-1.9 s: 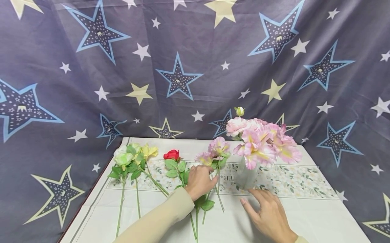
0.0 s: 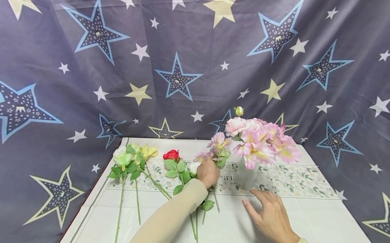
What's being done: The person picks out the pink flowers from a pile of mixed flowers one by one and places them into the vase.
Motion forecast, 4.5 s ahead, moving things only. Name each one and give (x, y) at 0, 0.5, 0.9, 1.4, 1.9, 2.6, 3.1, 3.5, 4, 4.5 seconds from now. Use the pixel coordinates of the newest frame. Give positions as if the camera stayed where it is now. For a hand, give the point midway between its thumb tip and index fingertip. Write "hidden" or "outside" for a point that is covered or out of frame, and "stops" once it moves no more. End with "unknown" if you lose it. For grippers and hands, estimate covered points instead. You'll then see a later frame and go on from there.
pink iris flower: (219, 142) (216, 127) (210, 121) (207, 120) (212, 124) (229, 141) (247, 153) (253, 159) (255, 161) (260, 162)
left hand: (210, 169) (212, 160) (208, 155) (205, 156) (207, 160) (217, 175) (226, 183) (230, 187) stops
right hand: (241, 194) (240, 194) (239, 194) (237, 194) (234, 192) (232, 184) (233, 181) (234, 180) (237, 181) (241, 181)

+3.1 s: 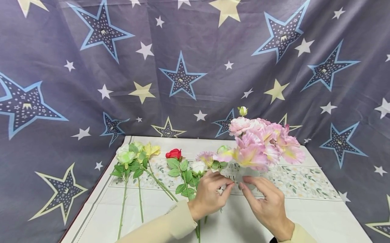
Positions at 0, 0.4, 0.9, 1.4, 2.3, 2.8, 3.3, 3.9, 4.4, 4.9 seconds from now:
pink iris flower: (251, 153) (257, 159) (259, 161) (264, 162) (305, 153) (320, 143) (335, 134) (308, 135) (292, 135) (287, 133)
left hand: (229, 183) (233, 187) (236, 188) (233, 186) (205, 174) (200, 174) stops
right hand: (236, 181) (238, 179) (241, 180) (245, 181) (276, 167) (288, 155) (294, 145) (277, 145) (270, 148) (267, 147)

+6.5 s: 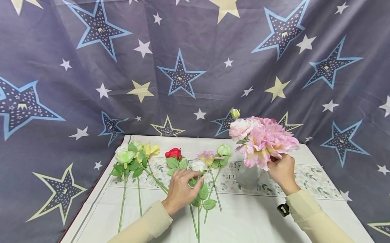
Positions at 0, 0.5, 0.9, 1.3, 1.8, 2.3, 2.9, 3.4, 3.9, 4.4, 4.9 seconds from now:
left hand: (197, 176) (196, 176) (196, 176) (195, 176) (197, 177) (205, 177) (207, 177) (209, 176) (209, 176) (208, 177) (204, 173)
right hand: (261, 152) (260, 157) (261, 163) (258, 174) (251, 180) (244, 189) (240, 194) stops

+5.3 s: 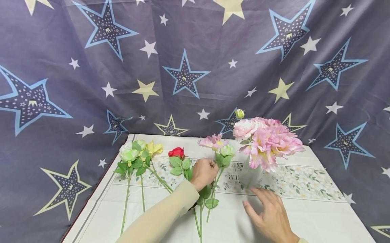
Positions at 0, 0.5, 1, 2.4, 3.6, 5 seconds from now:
pink iris flower: (214, 142) (216, 137) (212, 137) (248, 162) (286, 162) (350, 150)
left hand: (210, 168) (211, 163) (209, 162) (232, 182) (211, 172) (195, 169)
right hand: (242, 194) (240, 193) (239, 191) (238, 178) (272, 169) (322, 150)

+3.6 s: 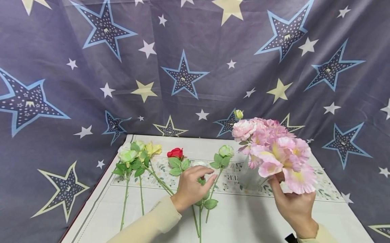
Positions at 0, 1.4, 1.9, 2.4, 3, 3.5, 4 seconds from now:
pink iris flower: (285, 162) (348, 150) hidden hidden (290, 150) (281, 148) hidden
left hand: (210, 173) (194, 170) stops
right hand: (271, 169) (320, 150) unknown

